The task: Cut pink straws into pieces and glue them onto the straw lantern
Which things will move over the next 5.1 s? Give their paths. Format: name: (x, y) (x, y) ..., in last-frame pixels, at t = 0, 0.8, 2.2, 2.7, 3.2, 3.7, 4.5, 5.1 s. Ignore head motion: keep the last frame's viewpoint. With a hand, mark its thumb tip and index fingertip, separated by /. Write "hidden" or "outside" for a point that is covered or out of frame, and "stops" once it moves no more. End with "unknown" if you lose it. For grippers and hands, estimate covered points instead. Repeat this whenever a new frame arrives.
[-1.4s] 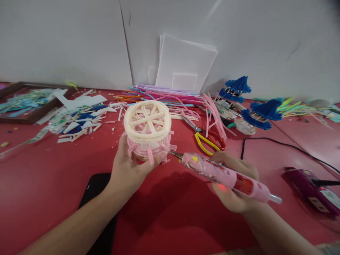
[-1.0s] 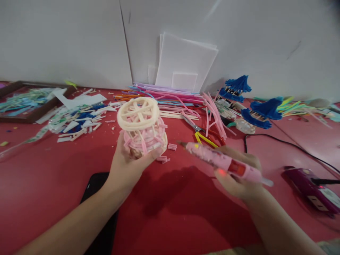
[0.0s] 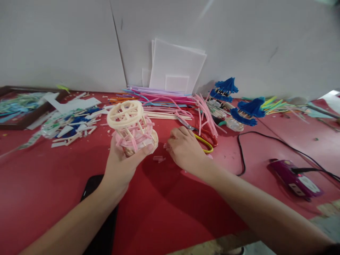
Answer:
cream and pink straw lantern: (132, 129) (144, 133) hidden hidden (152, 135) (153, 136) stops
short pink straw piece: (166, 146) (172, 144) (164, 152) (164, 152) (164, 152) (164, 151) (165, 153) (167, 151)
left hand: (152, 143)/(136, 123) (160, 155)/(139, 134) unknown
right hand: (169, 145)/(170, 148) (180, 149)/(176, 148) (176, 157)/(166, 156) (175, 158)/(165, 156) (174, 159)/(164, 156) (172, 163)/(165, 154) (171, 164)/(167, 156) (165, 166)/(162, 159)

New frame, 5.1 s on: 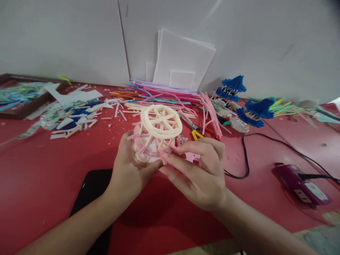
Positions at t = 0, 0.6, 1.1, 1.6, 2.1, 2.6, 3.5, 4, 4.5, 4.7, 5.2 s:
cream and pink straw lantern: (157, 133) (159, 134) (156, 135) (153, 137) (143, 130) (140, 129) (147, 131) (146, 131) (145, 130) stops
pink hot glue gun: (188, 152) (188, 152) (188, 152) (188, 152) (188, 152) (219, 155) (217, 158) stops
short pink straw piece: (173, 149) (173, 147) (162, 157) (151, 167) (147, 155) (145, 158) (151, 162) (151, 161) (149, 159) stops
right hand: (167, 164)/(165, 157) (170, 164)/(163, 163) (186, 150)/(186, 138) (175, 154)/(174, 152) (205, 162)/(194, 151) (206, 162)/(200, 155) (208, 164)/(208, 166) (208, 164)/(210, 167) (207, 163)/(211, 167) (209, 164)/(211, 167) (211, 164)/(213, 167)

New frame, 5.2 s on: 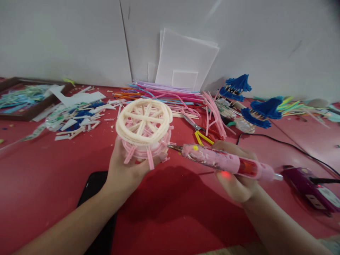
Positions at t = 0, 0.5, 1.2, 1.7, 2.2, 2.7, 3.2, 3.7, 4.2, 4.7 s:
cream and pink straw lantern: (145, 131) (143, 130) (131, 126) (132, 126) (133, 127) (146, 133) (159, 138) (163, 140) stops
pink hot glue gun: (224, 161) (224, 161) (195, 151) stops
short pink straw piece: (150, 159) (149, 158) (137, 146) (138, 148) (140, 149) (152, 163) (159, 170) (162, 173) stops
short pink straw piece: hidden hidden (161, 157) (161, 157) (161, 162) (181, 157) (184, 152) (184, 161) stops
left hand: (165, 155)/(143, 121) (168, 151)/(146, 122) (153, 142)/(136, 126) (155, 145)/(139, 133) (156, 147)/(144, 134) (166, 157)/(145, 127) (170, 167)/(153, 131) (174, 168)/(154, 125) stops
right hand: (216, 167)/(218, 170) (217, 168)/(219, 171) (206, 157)/(198, 149) (163, 161)/(159, 160) (166, 162)/(160, 165) (180, 159)/(184, 164) (186, 158)/(187, 156) (186, 166)/(184, 162) (186, 166)/(183, 164) (186, 166)/(180, 165)

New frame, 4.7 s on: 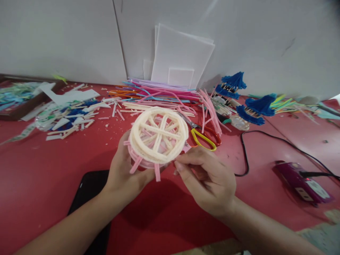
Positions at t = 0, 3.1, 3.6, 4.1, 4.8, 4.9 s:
cream and pink straw lantern: (158, 139) (159, 145) (157, 144) (157, 144) (151, 141) hidden
short pink straw piece: (157, 172) (159, 187) (157, 186) (157, 185) (143, 180) hidden
short pink straw piece: (175, 161) hidden hidden hidden (173, 170) hidden
left hand: (170, 167)/(150, 122) (166, 176)/(146, 130) (171, 176)/(153, 128) (171, 174)/(152, 125) (176, 171)/(164, 129) unknown
right hand: (180, 164)/(174, 164) (181, 169)/(177, 167) (180, 170)/(173, 169) (182, 169)/(173, 170) (189, 157)/(185, 146) (184, 158)/(179, 154)

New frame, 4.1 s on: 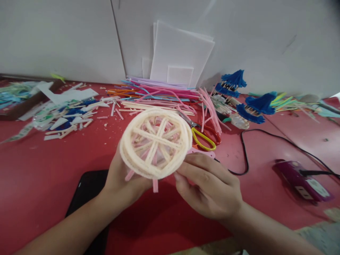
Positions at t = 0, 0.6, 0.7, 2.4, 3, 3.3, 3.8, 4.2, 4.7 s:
cream and pink straw lantern: (156, 144) (149, 140) hidden (140, 126) (148, 129) (148, 129) (146, 127) (144, 126) (128, 121)
pink hot glue gun: (194, 151) (194, 151) hidden (216, 165) (211, 167) (211, 164) (213, 165) (213, 164) (207, 155)
short pink straw piece: (156, 185) (141, 179) hidden (112, 149) (117, 151) (117, 150) (116, 149) (115, 148) (103, 142)
short pink straw piece: hidden (171, 170) hidden (137, 158) (142, 161) (142, 160) (141, 158) (140, 157) (128, 148)
left hand: (169, 174)/(150, 124) (175, 171)/(162, 128) unknown
right hand: (181, 169)/(171, 170) (188, 157)/(184, 145) (183, 157)/(178, 153) (204, 164)/(199, 162) (206, 168)/(204, 168) (207, 166)/(212, 171) (209, 168)/(210, 170) (210, 168)/(210, 171) (204, 160)/(201, 154)

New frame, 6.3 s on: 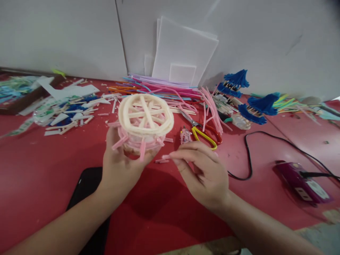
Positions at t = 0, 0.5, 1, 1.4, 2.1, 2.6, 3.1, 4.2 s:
cream and pink straw lantern: (144, 124) (159, 129) (160, 129) (161, 130) (152, 128) (160, 132) (157, 130) (133, 122)
short pink straw piece: (120, 143) (132, 147) (133, 148) (133, 148) (125, 145) (131, 147) (127, 146) hidden
short pink straw piece: (142, 149) (154, 156) (154, 157) (155, 158) (145, 158) (150, 162) (147, 160) (135, 141)
short pink straw piece: (167, 157) (170, 150) (170, 150) (170, 150) (172, 155) (177, 159) (174, 160) hidden
left hand: (160, 146)/(138, 125) (163, 154)/(141, 123) (161, 154)/(140, 122) (162, 155)/(141, 129) (171, 152)/(153, 128) (183, 162)/(163, 128) (175, 161)/(161, 128) (155, 141)/(149, 131)
right hand: (179, 157)/(170, 159) (180, 156)/(173, 155) (179, 156)/(170, 152) (179, 157)/(171, 153) (175, 166)/(177, 152) (182, 168)/(172, 165) (185, 168)/(181, 154) (204, 154)/(197, 143)

